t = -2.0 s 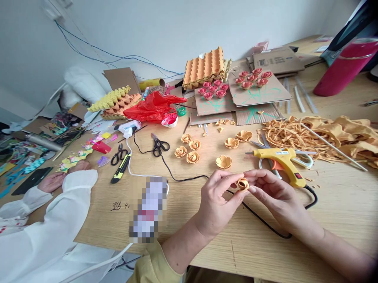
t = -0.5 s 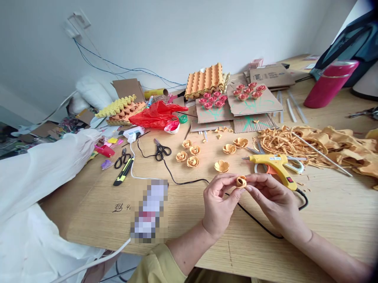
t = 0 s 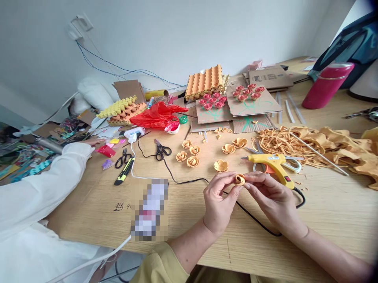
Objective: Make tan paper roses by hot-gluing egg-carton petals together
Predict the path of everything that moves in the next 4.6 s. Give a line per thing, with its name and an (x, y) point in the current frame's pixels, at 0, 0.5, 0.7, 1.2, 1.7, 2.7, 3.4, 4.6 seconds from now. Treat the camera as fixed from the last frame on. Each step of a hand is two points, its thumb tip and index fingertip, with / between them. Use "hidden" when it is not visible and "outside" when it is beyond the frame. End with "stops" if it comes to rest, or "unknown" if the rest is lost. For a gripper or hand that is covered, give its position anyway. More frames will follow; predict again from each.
left hand: (242, 185)/(242, 178) (240, 185)/(240, 177) (241, 185)/(240, 178) (242, 184)/(237, 179) (242, 187)/(238, 175) (239, 185)/(235, 177) (237, 185)/(234, 177) (243, 189)/(240, 179)
right hand: (245, 186)/(244, 180) (245, 185)/(243, 179) (244, 185)/(243, 180) (244, 185)/(241, 176) (244, 186)/(238, 179) (248, 184)/(246, 178) (260, 169)/(254, 173) (244, 188)/(240, 182)

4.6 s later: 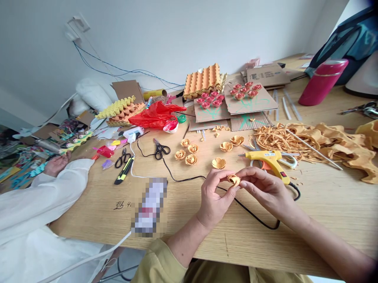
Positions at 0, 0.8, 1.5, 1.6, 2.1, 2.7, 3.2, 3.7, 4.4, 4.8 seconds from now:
left hand: (239, 185)/(236, 175) (241, 186)/(237, 181) (241, 186)/(237, 182) (241, 186)/(237, 182) (242, 187)/(236, 183) (242, 188)/(235, 185) (241, 188)/(235, 185) (241, 188)/(236, 184) (241, 187)/(237, 183) (242, 188)/(237, 179)

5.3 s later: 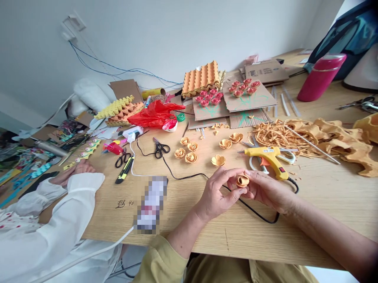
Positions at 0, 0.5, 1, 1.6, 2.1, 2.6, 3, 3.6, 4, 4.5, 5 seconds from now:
tan paper rose bud: (242, 181) (232, 177) (226, 174) (224, 178) (222, 173) (213, 165) stops
yellow hot glue gun: (269, 156) (269, 156) (267, 155) (260, 147) (264, 147) (257, 162) (254, 163) (255, 164) (257, 164) (256, 165) (254, 169)
left hand: (246, 189)/(246, 172) (237, 182)/(232, 175) (230, 179)/(226, 173) (228, 183)/(225, 179) (225, 178)/(222, 171) (217, 169)/(213, 160) stops
right hand: (244, 171)/(242, 184) (250, 165)/(249, 166) (263, 163)/(277, 161) (267, 151)/(267, 160) (273, 157)/(258, 158) (266, 164)/(249, 175) (261, 168)/(249, 179) (261, 170)/(249, 181) (261, 172)/(251, 180) (262, 174)/(251, 181) (258, 180)/(249, 183)

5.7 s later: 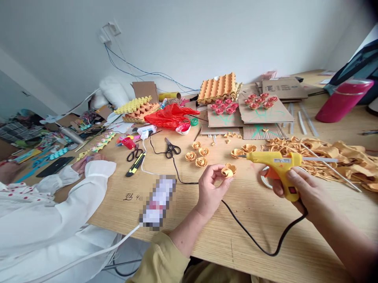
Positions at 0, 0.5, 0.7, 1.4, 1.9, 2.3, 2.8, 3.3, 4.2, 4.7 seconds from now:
tan paper rose bud: (227, 173) (233, 178) (234, 180) (235, 181) (237, 181) (246, 189) (247, 192) stops
left hand: (232, 178)/(226, 169) (237, 184)/(234, 175) (237, 185)/(235, 177) (238, 186)/(236, 179) (240, 187)/(238, 179) (252, 195)/(246, 187) (254, 199)/(247, 192) (254, 199)/(249, 193) stops
right hand: (284, 170)/(270, 174) (278, 166)/(290, 176) (283, 166)/(298, 179) (279, 169)/(296, 184) (281, 173)/(295, 181) (253, 190)/(248, 186) (253, 194)/(247, 189) stops

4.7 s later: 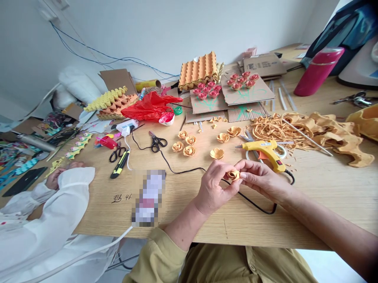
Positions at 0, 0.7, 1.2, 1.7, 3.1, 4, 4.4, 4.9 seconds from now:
right hand: (239, 175)/(235, 173) (240, 175)/(237, 173) (239, 175)/(237, 172) (239, 175)/(237, 172) (238, 174)/(237, 165) (238, 173)/(236, 162) stops

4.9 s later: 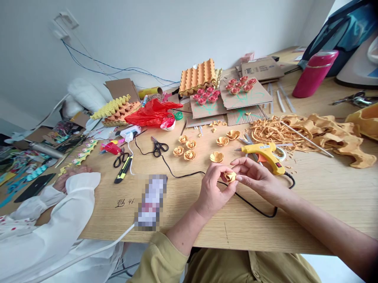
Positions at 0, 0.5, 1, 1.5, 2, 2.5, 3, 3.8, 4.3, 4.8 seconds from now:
tan paper rose bud: (230, 177) (230, 178) (230, 178) (230, 178) (230, 176) (230, 176) (230, 176) (230, 176) (231, 173) (234, 167)
left hand: (235, 179)/(233, 176) (235, 179)/(234, 177) (236, 180)/(234, 175) (235, 180)/(234, 177) (237, 180)/(233, 174) (235, 179)/(232, 172) (235, 179)/(232, 172) (237, 179)/(233, 172) (236, 176)/(234, 170) (241, 170)/(239, 163)
right hand: (236, 177)/(233, 166) (236, 177)/(233, 166) (236, 176)/(233, 166) (236, 176)/(233, 166) (236, 176)/(234, 167) (236, 175)/(232, 166) (236, 175)/(233, 167) (236, 176)/(232, 167) (237, 173)/(234, 164) (240, 166)/(238, 162)

